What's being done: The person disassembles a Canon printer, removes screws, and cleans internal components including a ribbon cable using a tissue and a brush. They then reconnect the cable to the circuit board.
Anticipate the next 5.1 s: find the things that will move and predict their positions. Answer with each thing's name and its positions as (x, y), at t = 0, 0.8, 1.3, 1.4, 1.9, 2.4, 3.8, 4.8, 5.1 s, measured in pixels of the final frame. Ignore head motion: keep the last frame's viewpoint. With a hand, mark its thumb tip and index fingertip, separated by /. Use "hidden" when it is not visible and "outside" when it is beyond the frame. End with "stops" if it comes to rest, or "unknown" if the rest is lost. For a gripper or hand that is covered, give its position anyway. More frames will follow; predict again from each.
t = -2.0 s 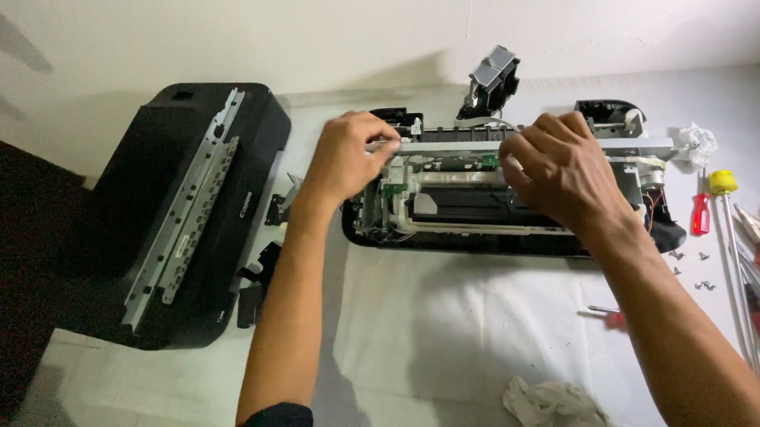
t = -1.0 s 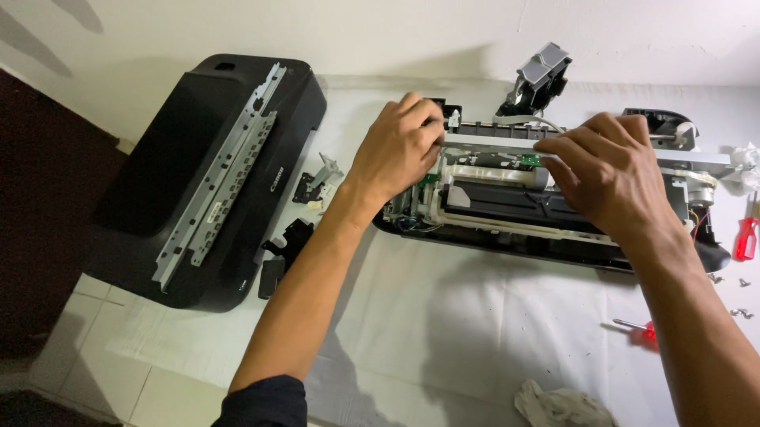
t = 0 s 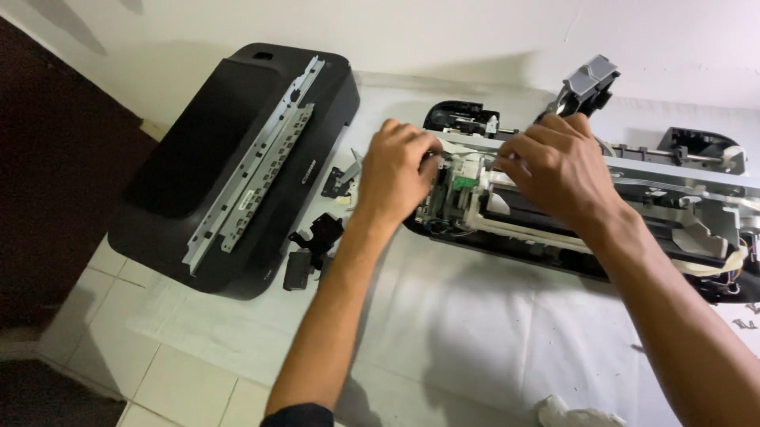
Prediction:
gray ribbon cable: (522, 167) (519, 166) (525, 163) (528, 163) (531, 156) (531, 153) (520, 163) stops
left hand: (439, 160)/(437, 152) (440, 172)/(444, 164) (441, 165)/(441, 155) (441, 167)/(440, 152) (436, 161)/(437, 145) (438, 163)/(444, 159) (425, 217)/(427, 208) (426, 221)/(427, 222) (419, 212)/(424, 196)
right hand: (501, 156)/(510, 158) (468, 149)/(487, 154) (463, 146)/(485, 158) (477, 146)/(489, 158) (490, 134)/(489, 149) (485, 128)/(485, 135) (474, 149)/(471, 135) (489, 152)/(493, 155) (500, 147)/(490, 140)

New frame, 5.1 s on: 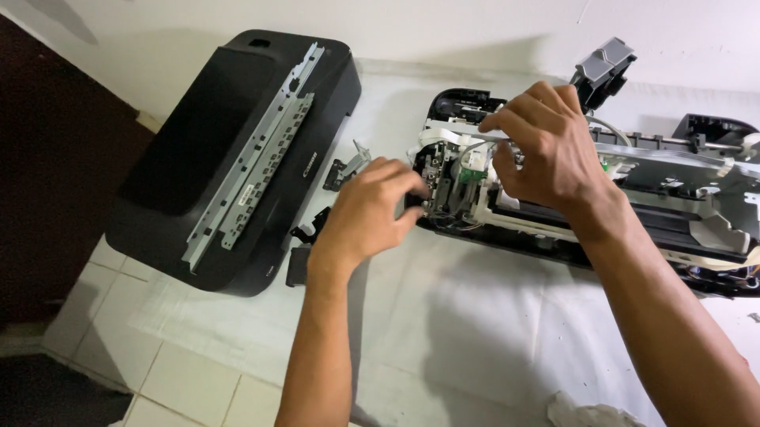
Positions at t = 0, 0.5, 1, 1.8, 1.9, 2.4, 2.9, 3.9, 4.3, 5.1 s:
gray ribbon cable: (528, 154) (526, 156) (517, 163) (517, 169) (516, 171) (519, 176) (521, 178) (546, 164) (609, 175) (640, 224)
left hand: (421, 210)/(426, 194) (423, 211)/(420, 206) (424, 214)/(421, 209) (410, 210)/(417, 198) (415, 210)/(419, 199) (412, 206)/(421, 200) (406, 201)/(415, 199) (402, 193)/(408, 179) (528, 314)/(525, 292) (552, 333)/(568, 285)
right hand: (505, 140)/(495, 133) (460, 237)/(451, 232) (447, 235)/(440, 233) (442, 237)/(438, 240) (441, 233)/(437, 231) (433, 216)/(424, 198) (424, 214)/(423, 200) (507, 269)/(494, 256) (585, 324)/(557, 291) (570, 334)/(559, 320)

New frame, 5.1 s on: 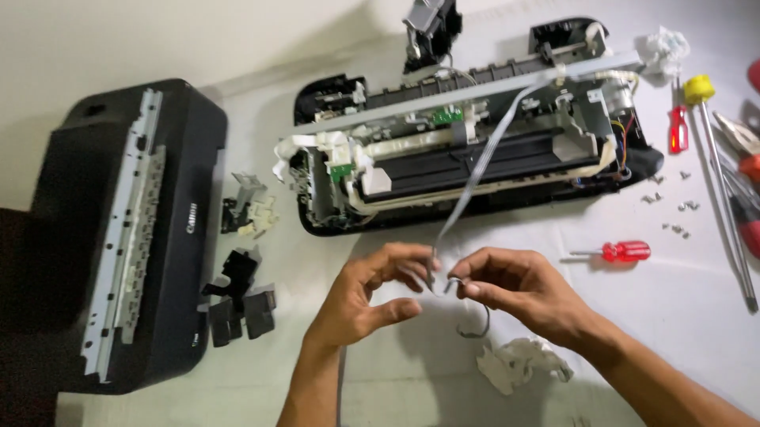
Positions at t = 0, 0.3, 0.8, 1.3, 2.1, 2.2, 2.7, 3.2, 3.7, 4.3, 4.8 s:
gray ribbon cable: (480, 168) (472, 162) (457, 175) (471, 169) (480, 160) (481, 159) (484, 149) (511, 129) (568, 189) (545, 171) (565, 176)
large crumpled white tissue: (522, 363) (522, 363) (488, 322) (478, 286) (461, 280) (462, 281) (480, 225) (513, 189) (621, 143) (578, 158) (577, 162)
left hand: (423, 308)/(433, 253) (435, 283)/(437, 288) (425, 289)/(434, 283) (445, 291)/(449, 290) (444, 283)/(443, 290) (446, 283)/(439, 294) (455, 287)/(454, 298) (470, 300)/(460, 310) (462, 308)/(462, 312) (537, 190)/(535, 160) (569, 199)/(557, 194)
right hand: (464, 291)/(454, 280) (472, 280)/(477, 280) (474, 321)/(480, 311) (484, 273)/(462, 270) (451, 263)/(481, 291) (449, 261)/(475, 287) (469, 200)/(485, 228) (509, 161)/(513, 184) (624, 100)/(631, 143) (605, 132)/(597, 139) (607, 125)/(609, 159)

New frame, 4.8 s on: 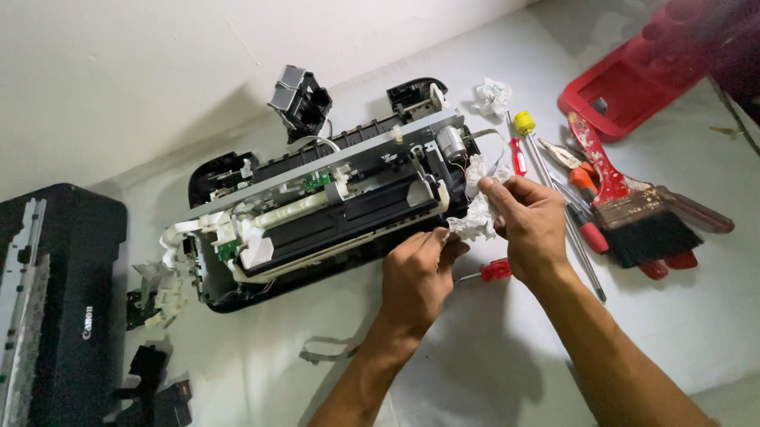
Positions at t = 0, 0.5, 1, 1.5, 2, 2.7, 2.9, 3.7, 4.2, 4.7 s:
gray ribbon cable: (457, 228) (471, 194) (456, 229) (455, 228) (452, 239) (438, 206) (441, 205) (462, 186) (481, 192) (504, 199)
large crumpled white tissue: (477, 204) (461, 228) (485, 211) (472, 216) (502, 199) (422, 249) (413, 260) (421, 247) (413, 279) (426, 270)
left hand: (465, 247)/(454, 245) (452, 239)/(457, 241) (463, 243)/(467, 249) (452, 244)/(446, 231) (439, 260)/(436, 248) (404, 265)/(405, 260) (399, 263)/(403, 263) (394, 274)/(389, 273) (393, 280)/(391, 291) (399, 280)/(396, 291)
right hand: (483, 177)/(491, 205) (455, 212)/(472, 233) (491, 180)/(497, 204) (472, 194)/(477, 220) (513, 173)/(511, 193) (411, 221)/(426, 246) (397, 239)/(414, 262) (409, 234)/(425, 250) (396, 269)/(406, 269) (424, 253)/(427, 246)

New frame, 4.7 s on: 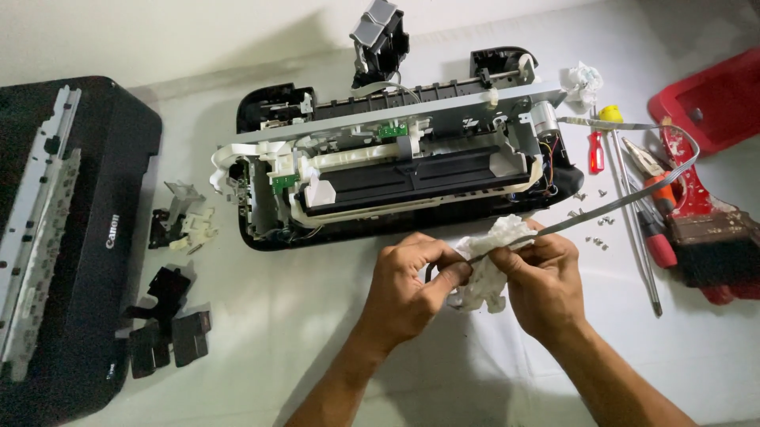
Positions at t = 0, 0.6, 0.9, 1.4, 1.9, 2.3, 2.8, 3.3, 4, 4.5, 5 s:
gray ribbon cable: (617, 203) (604, 197) (583, 180) (579, 180) (563, 185) (545, 172) (480, 161) (409, 160) (451, 128) (432, 135) (426, 140)
large crumpled white tissue: (488, 261) (489, 251) (485, 248) (489, 236) (481, 247) (471, 238) (467, 244) (443, 281) (502, 237) (531, 283) (527, 284)
left hand: (468, 266)/(462, 277) (471, 259)/(465, 270) (458, 254)/(452, 267) (466, 262)/(463, 263) (470, 255)/(466, 259) (468, 255)/(466, 253) (447, 233)/(451, 228) (408, 214)/(413, 207) (519, 310)/(517, 299) (493, 297)/(489, 290) (483, 297)/(483, 290)
right hand: (490, 243)/(493, 236) (485, 245)/(494, 241) (495, 229)/(499, 229) (494, 231)/(499, 230) (484, 242)/(487, 248) (487, 238)/(484, 227) (458, 276)/(465, 270) (422, 291)/(434, 275) (485, 245)/(491, 260) (540, 310)/(533, 268) (529, 273)/(547, 276)

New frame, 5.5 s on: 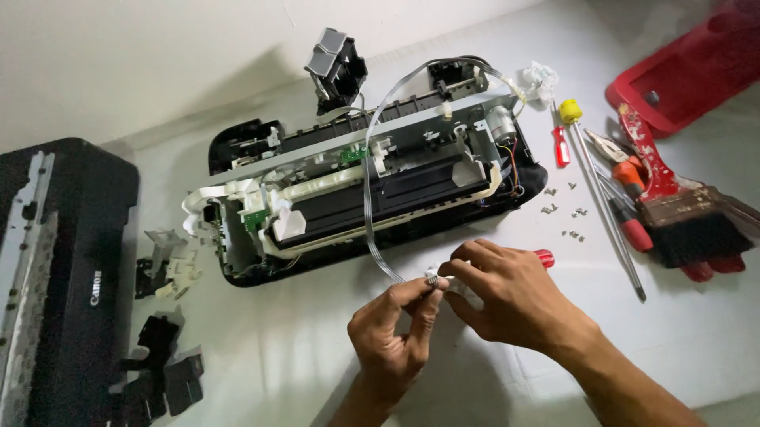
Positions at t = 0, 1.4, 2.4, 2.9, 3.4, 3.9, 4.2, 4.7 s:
large crumpled white tissue: (457, 288) (461, 309) stops
red-handled paintbrush: (665, 187) (632, 198) (585, 295) (544, 328) (511, 349) (526, 338) (548, 282) (552, 291)
left hand: (436, 296)/(438, 282) (512, 283)/(499, 266) (456, 272)/(459, 262) (444, 272)/(451, 259) (446, 276)/(448, 254) (448, 274)/(451, 257) (448, 276)/(449, 259) (452, 273)/(452, 252)
right hand: (442, 286)/(453, 279) (639, 219)/(662, 196) (568, 284)/(559, 280) (527, 313)/(540, 308) (498, 346)/(477, 311) (520, 334)/(487, 299) (509, 290)/(509, 264) (511, 304)/(517, 275)

